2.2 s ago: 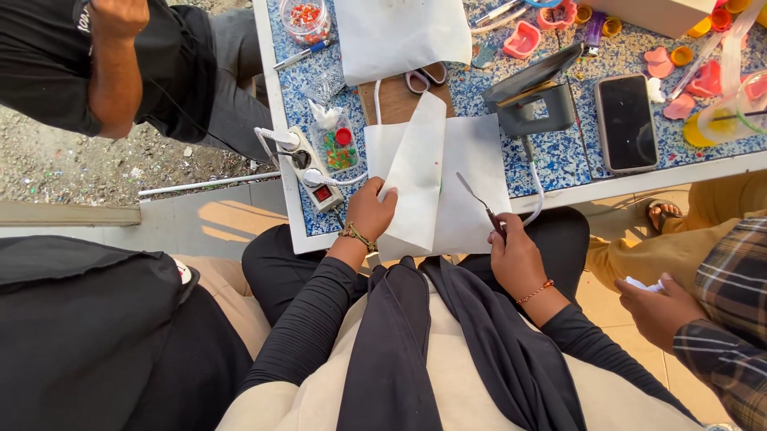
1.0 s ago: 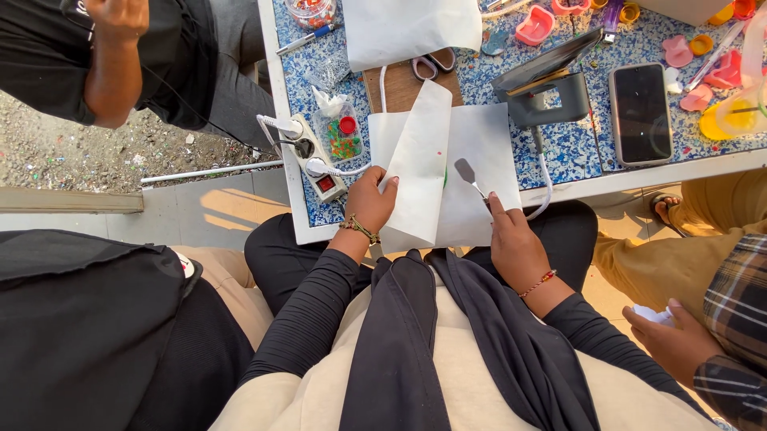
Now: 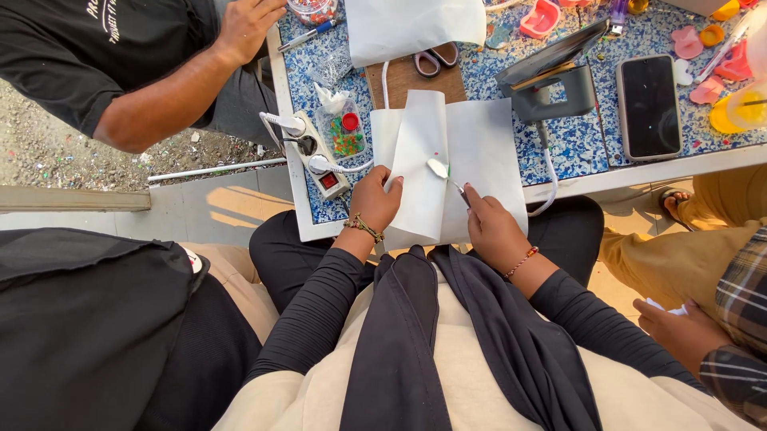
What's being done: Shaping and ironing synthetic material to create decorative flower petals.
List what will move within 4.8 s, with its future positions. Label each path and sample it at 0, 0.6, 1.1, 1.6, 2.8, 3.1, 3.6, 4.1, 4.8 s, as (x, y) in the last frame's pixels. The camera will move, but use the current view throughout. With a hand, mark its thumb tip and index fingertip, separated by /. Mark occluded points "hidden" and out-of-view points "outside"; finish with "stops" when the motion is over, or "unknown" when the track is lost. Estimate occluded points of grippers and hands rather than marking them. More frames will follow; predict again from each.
metal palette knife: (455, 184) (460, 172) (498, 194) (490, 202) (522, 182) (522, 182) (537, 180) (536, 166) (451, 193)
creased white parchment sheet: (446, 171) (444, 169) (441, 180) (441, 180) (448, 171) (448, 173) (402, 149) (392, 160) (394, 162)
soft green plastic piece: hidden hidden hidden hidden hidden (449, 177) (453, 153) (440, 154) (440, 154)
left hand: (400, 179)/(389, 183) (399, 180)/(387, 184) outside (382, 144)/(369, 143) (409, 160)/(396, 162) (424, 159)/(414, 158) (284, 123)/(278, 129) (296, 168)/(275, 153) (416, 237)/(427, 220)
right hand: (468, 214)/(464, 186) (472, 203)/(470, 175) (509, 223)/(509, 193) (504, 231)/(503, 204) (515, 199)/(523, 205) (518, 197)/(524, 201) (536, 190)/(543, 191) (534, 190)/(543, 178) (468, 214)/(462, 192)

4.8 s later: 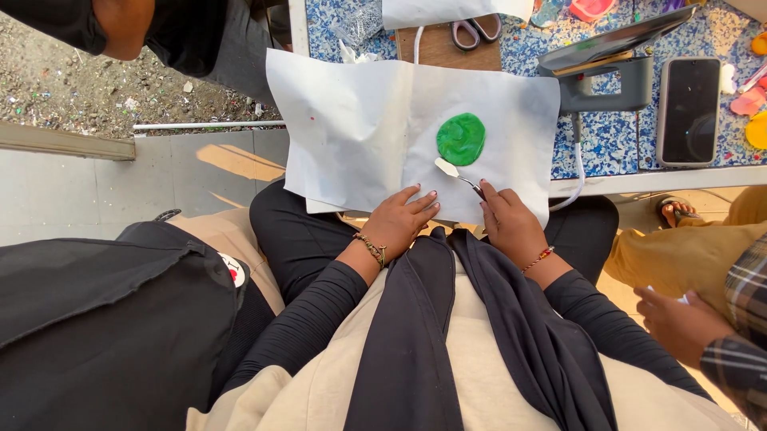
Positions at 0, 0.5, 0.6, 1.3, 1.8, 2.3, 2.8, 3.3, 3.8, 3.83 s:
metal palette knife: (467, 182) (502, 153) (484, 181) (504, 146) (480, 145) (501, 183) (497, 169) (480, 153) (494, 137) (495, 138)
left hand: (423, 224)/(437, 207) (422, 222)/(435, 206) (421, 223)/(435, 206) (415, 222)/(436, 208) (414, 221)/(435, 208) (442, 216)/(460, 196) (448, 219)/(467, 205) stops
right hand: (482, 207)/(479, 182) (515, 178)/(511, 158) (501, 194)/(493, 173) (522, 168)/(518, 156) (500, 178)/(494, 150) (514, 201)/(510, 178) (514, 197)/(511, 173) (500, 178)/(500, 157) (516, 146)/(509, 143) (516, 145)/(509, 144)

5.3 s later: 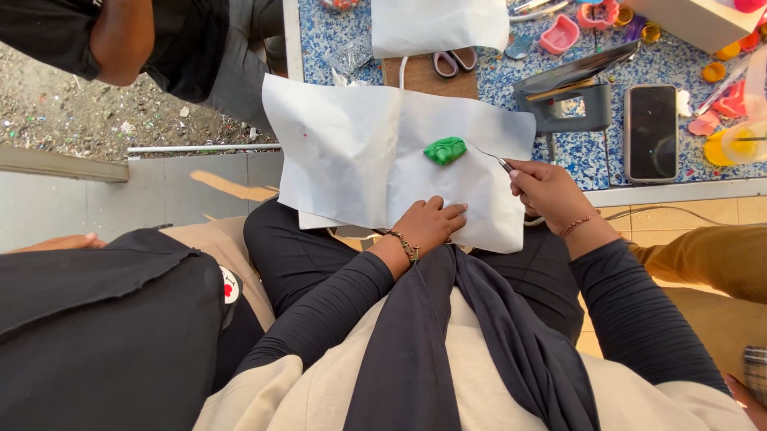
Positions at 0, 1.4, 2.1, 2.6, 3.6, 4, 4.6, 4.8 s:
metal palette knife: (495, 157) (466, 185) (471, 215) (470, 211) (467, 204) (472, 196) (462, 199) (462, 202)
soft green plastic piece: (445, 150) (439, 159) (441, 183) stops
left hand: (446, 235)/(462, 219) (400, 138)/(441, 121) (390, 131)/(430, 101) (415, 209)/(413, 194) (413, 226)/(412, 212) (409, 226)/(411, 214) stops
right hand: (515, 177)/(503, 167) (496, 215)/(472, 190) (508, 241)/(482, 219) (504, 238)/(480, 216) (494, 237)/(473, 211) (487, 214)/(479, 193) (486, 230)/(471, 202) (492, 238)/(469, 202)

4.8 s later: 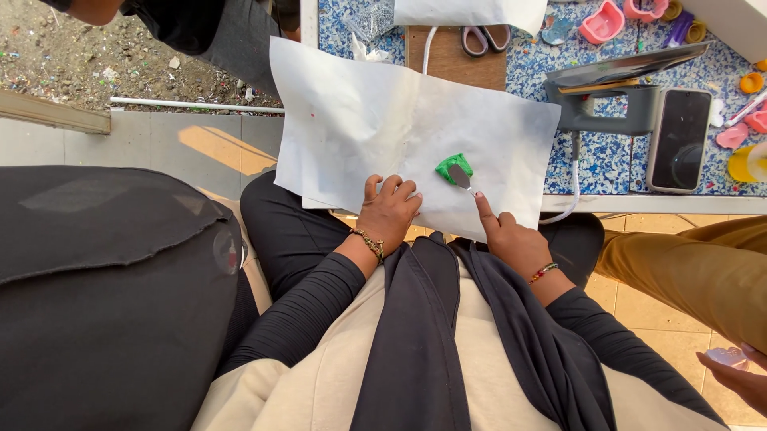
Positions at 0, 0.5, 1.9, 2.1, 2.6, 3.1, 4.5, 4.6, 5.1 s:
metal palette knife: (472, 192) (477, 186) (504, 174) (513, 171) (474, 183) (483, 176) (479, 180) (488, 176) (490, 180)
right hand: (499, 231)/(481, 193) (494, 207)/(485, 183) (532, 184)/(516, 189) (533, 192)/(519, 192) (490, 205)/(490, 196) (493, 180)/(489, 184) (495, 202)/(493, 193) (502, 191)/(488, 191) (506, 192)/(495, 200)

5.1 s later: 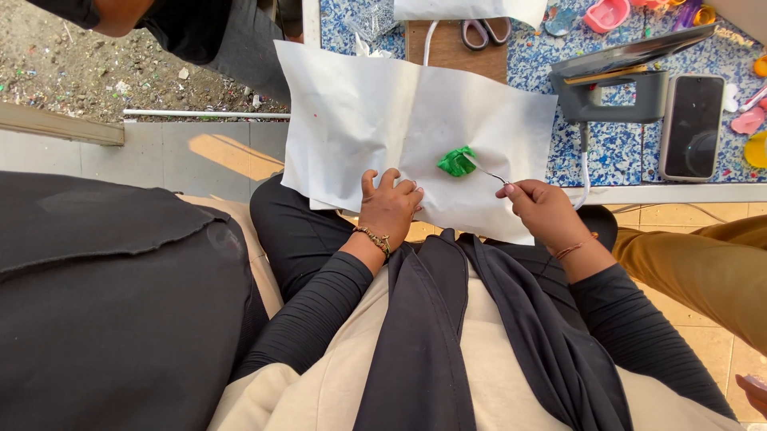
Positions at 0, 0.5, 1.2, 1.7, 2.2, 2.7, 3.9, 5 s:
metal palette knife: (495, 176) (485, 177) (475, 189) (483, 179) (516, 160) (488, 170) (499, 160) (498, 148)
soft green plastic piece: (457, 162) (454, 160) (457, 163) (459, 160) (482, 143) (455, 147) (461, 153) (459, 156)
right hand: (511, 188)/(501, 196) (498, 193)/(497, 191) (483, 204)/(498, 210) (497, 195)/(501, 197) (528, 170)/(527, 170) (502, 183)/(492, 193) (525, 178)/(513, 160) (519, 169)/(514, 149)

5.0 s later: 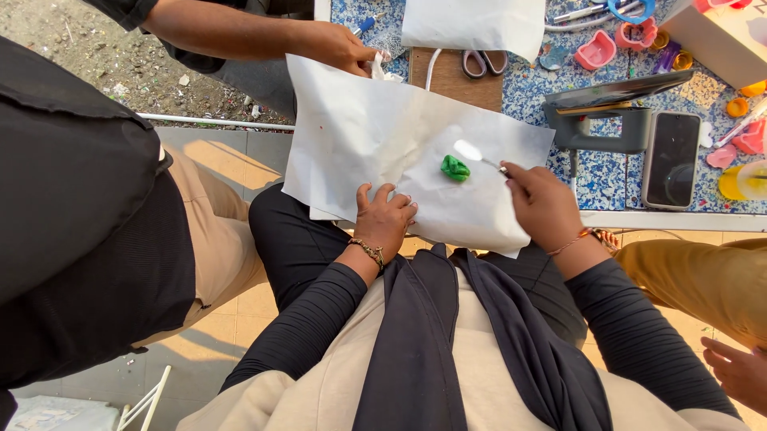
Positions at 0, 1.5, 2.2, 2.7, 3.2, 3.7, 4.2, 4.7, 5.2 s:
metal palette knife: (490, 163) (475, 169) (469, 179) (499, 166) (499, 175) (485, 209) (493, 215) (496, 211) (433, 168)
creased white parchment sheet: (415, 159) (415, 159) (415, 159) (415, 159) (415, 159) (415, 159) (414, 162) (421, 161) (436, 156)
soft green plastic piece: (454, 169) (453, 167) (446, 170) (477, 152) (454, 168) stops
left hand: (409, 219)/(414, 209) (408, 221)/(413, 213) (407, 221)/(413, 211) (411, 220)/(416, 210) (411, 221)/(416, 208) (345, 165)/(336, 148) (302, 164)/(294, 154) (377, 162)/(357, 159) (418, 176)/(393, 169)
right hand: (510, 183)/(505, 164) (501, 188)/(487, 166) (484, 205)/(478, 180) (519, 190)/(506, 162) (507, 200)/(507, 174) (501, 230)/(493, 207) (510, 234)/(504, 211) (509, 235)/(505, 212) (453, 201)/(443, 166)

